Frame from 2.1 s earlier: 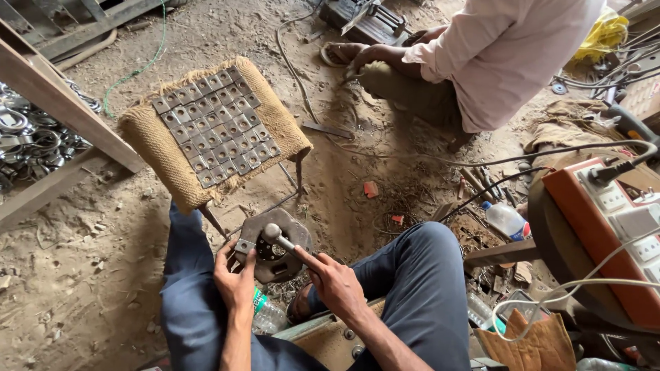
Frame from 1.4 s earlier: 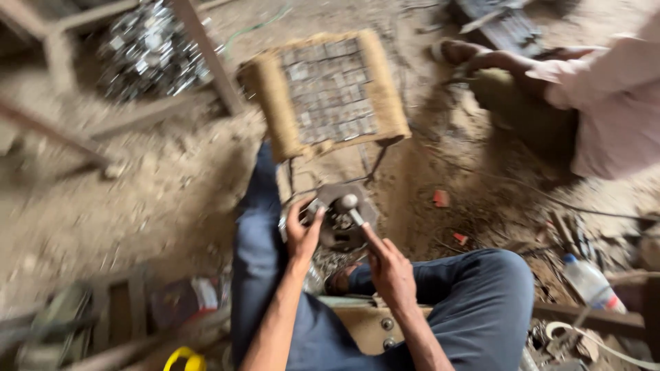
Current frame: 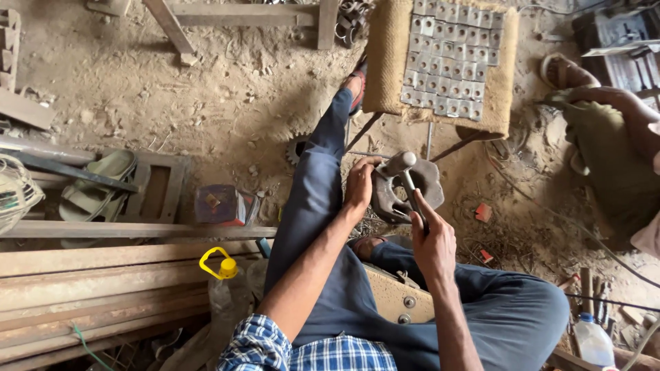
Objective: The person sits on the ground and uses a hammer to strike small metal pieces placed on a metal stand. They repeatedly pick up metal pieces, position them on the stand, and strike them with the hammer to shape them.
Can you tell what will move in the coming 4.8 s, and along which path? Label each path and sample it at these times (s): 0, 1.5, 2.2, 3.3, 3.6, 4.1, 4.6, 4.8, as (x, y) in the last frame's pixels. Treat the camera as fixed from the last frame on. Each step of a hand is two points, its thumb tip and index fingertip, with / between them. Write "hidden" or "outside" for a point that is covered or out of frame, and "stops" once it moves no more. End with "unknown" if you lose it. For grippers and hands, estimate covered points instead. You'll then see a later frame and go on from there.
ball-peen hammer: (415, 200) (430, 219) (431, 220) (432, 220) (429, 219) (409, 203) (430, 214) (429, 219)
small square metal plate with hole: (382, 169) (387, 183) (385, 175) (380, 172) (384, 173) (372, 173) (384, 173) (381, 174)
left hand: (371, 163)/(382, 159) (396, 191)/(388, 181) (378, 179)/(388, 172) (388, 173)/(382, 164) (363, 158)/(377, 164) (351, 152)/(368, 155) (373, 167)/(375, 162) (384, 176)/(380, 164)
right hand: (416, 212)/(421, 188) (426, 237)/(437, 213) (426, 239)/(439, 213) (428, 242)/(434, 216) (428, 235)/(434, 211) (408, 218)/(409, 194) (427, 229)/(436, 207) (427, 239)/(433, 216)

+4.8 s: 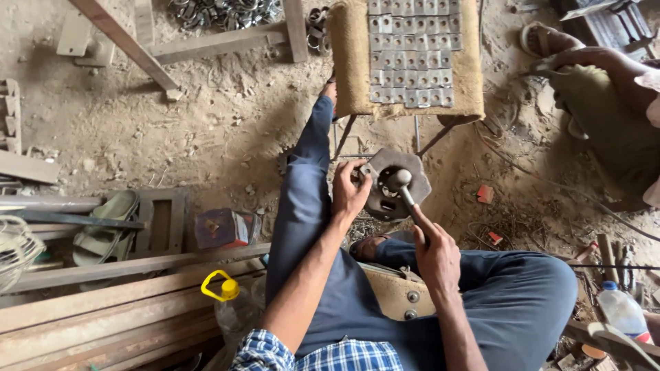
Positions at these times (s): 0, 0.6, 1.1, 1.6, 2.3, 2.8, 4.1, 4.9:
ball-peen hammer: (415, 209) (423, 210) (418, 210) (420, 211) (420, 212) (423, 210) (400, 201) (420, 205)
left hand: (368, 174)/(363, 162) (366, 177)/(367, 172) (365, 183)/(363, 168) (364, 176)/(357, 174) (365, 174)/(359, 169) (371, 176)/(368, 166) (330, 164)/(356, 167) (379, 182)/(365, 167)
right hand: (415, 229)/(417, 205) (418, 229)/(423, 205) (418, 232)/(424, 206) (419, 233)/(424, 208) (418, 234)/(424, 208) (420, 230)/(425, 207) (400, 219)/(402, 196) (420, 226)/(426, 201)

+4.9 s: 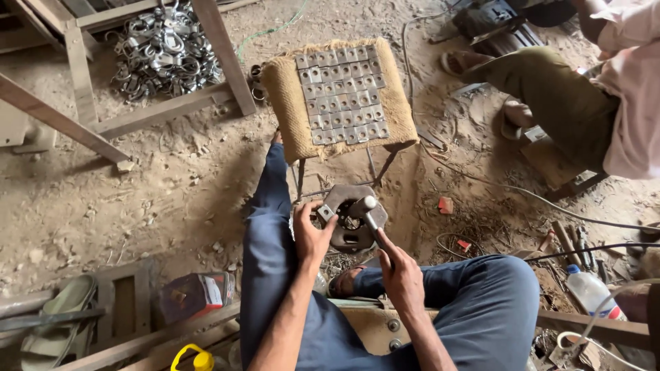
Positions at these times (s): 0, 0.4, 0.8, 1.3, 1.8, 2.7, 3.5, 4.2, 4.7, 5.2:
small square metal plate with hole: (326, 212) (324, 213) (323, 214) (326, 210) (325, 211) (325, 211) (327, 201) (343, 205) (376, 152) (389, 96)
left hand: (337, 217)/(320, 205) (336, 215)/(323, 206) (332, 210)/(326, 209) (314, 199)/(319, 201) (275, 202)/(304, 199) (326, 211)/(318, 206) (325, 206)/(319, 205) (338, 210)/(338, 205) (299, 195)/(319, 191) (310, 193)/(326, 194)
right hand: (380, 252)/(381, 228) (379, 252)/(380, 227) (378, 251)/(380, 226) (379, 253)/(379, 228) (376, 241)/(376, 218) (377, 252)/(375, 228) (378, 241)/(376, 228) (352, 220)/(355, 202) (380, 152)/(374, 152) (395, 100)/(396, 96)

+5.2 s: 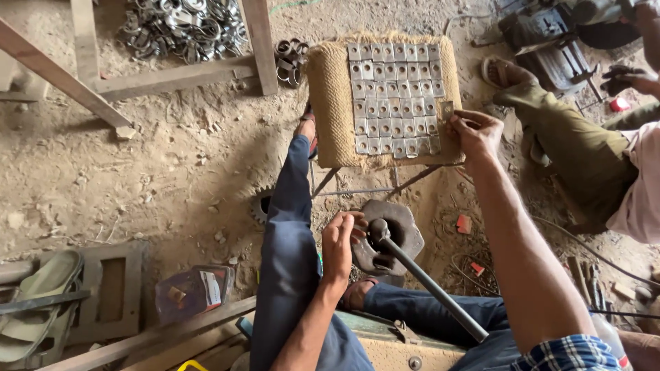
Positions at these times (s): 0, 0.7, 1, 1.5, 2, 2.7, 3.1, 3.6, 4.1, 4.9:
left hand: (348, 214)/(364, 215) (344, 216)/(359, 219) (342, 215)/(357, 219) (337, 215)/(354, 220) (334, 214)/(351, 219) (347, 229)/(348, 226) (380, 281)/(379, 266) (383, 271)/(378, 264) (359, 235)/(359, 239) (369, 245)/(357, 223)
right hand: (453, 116)/(454, 112) (449, 111)/(450, 107) (448, 112)/(450, 109) (444, 113)/(448, 105) (444, 111)/(448, 104) (475, 193)/(459, 205) (447, 268)/(439, 261) (392, 273)/(397, 267) (386, 280)/(384, 271) (387, 283)/(385, 273)

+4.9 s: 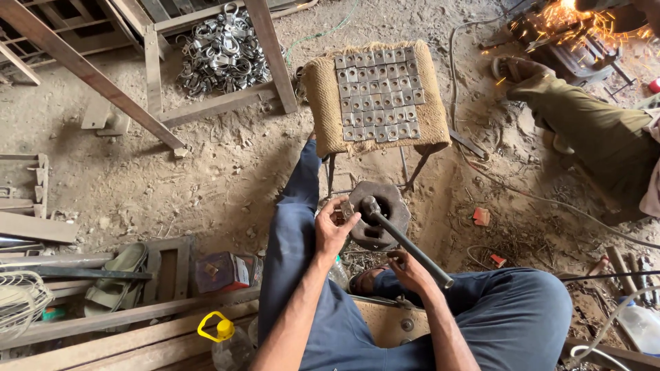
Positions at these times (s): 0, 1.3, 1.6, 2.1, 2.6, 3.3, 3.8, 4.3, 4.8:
ball-peen hammer: (404, 242) (385, 251) (385, 253) (387, 246) (386, 243) (384, 243) (384, 240) stops
left hand: (359, 216)/(348, 198) (343, 207)/(339, 201) (346, 208)/(342, 203) (353, 214)/(349, 208) (346, 208)/(343, 203) (346, 206)/(341, 204) (348, 206)/(341, 204) (349, 208)/(333, 205) (347, 207)/(342, 204)
right hand: (386, 258)/(386, 251) (387, 253)/(383, 253) (386, 253)/(383, 232) (384, 245)/(387, 223) (381, 251)/(388, 223) (377, 253)/(383, 221) stops

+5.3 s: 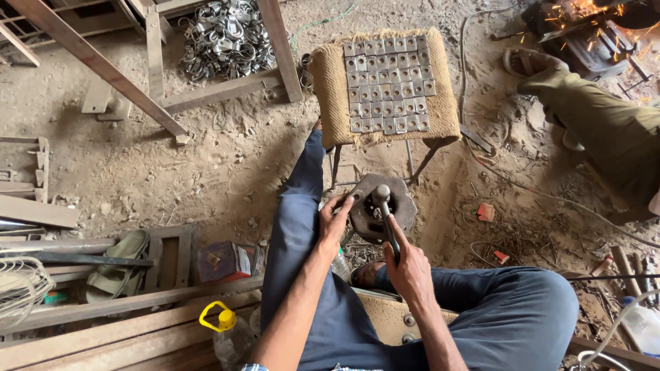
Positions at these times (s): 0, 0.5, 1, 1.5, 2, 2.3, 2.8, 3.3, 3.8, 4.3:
ball-peen hammer: (391, 232) (391, 232) (390, 232) (391, 232) (388, 226) (380, 221) (379, 219) (383, 217) (390, 217) (399, 213)
right hand: (386, 244)/(393, 213) (385, 247)/(393, 213) (385, 247)/(392, 211) (385, 245)/(393, 212) (382, 241)/(389, 211) (375, 235)/(378, 205) (378, 238)/(377, 206) (380, 237)/(385, 205) (385, 230)/(392, 200) (393, 227)/(399, 197)

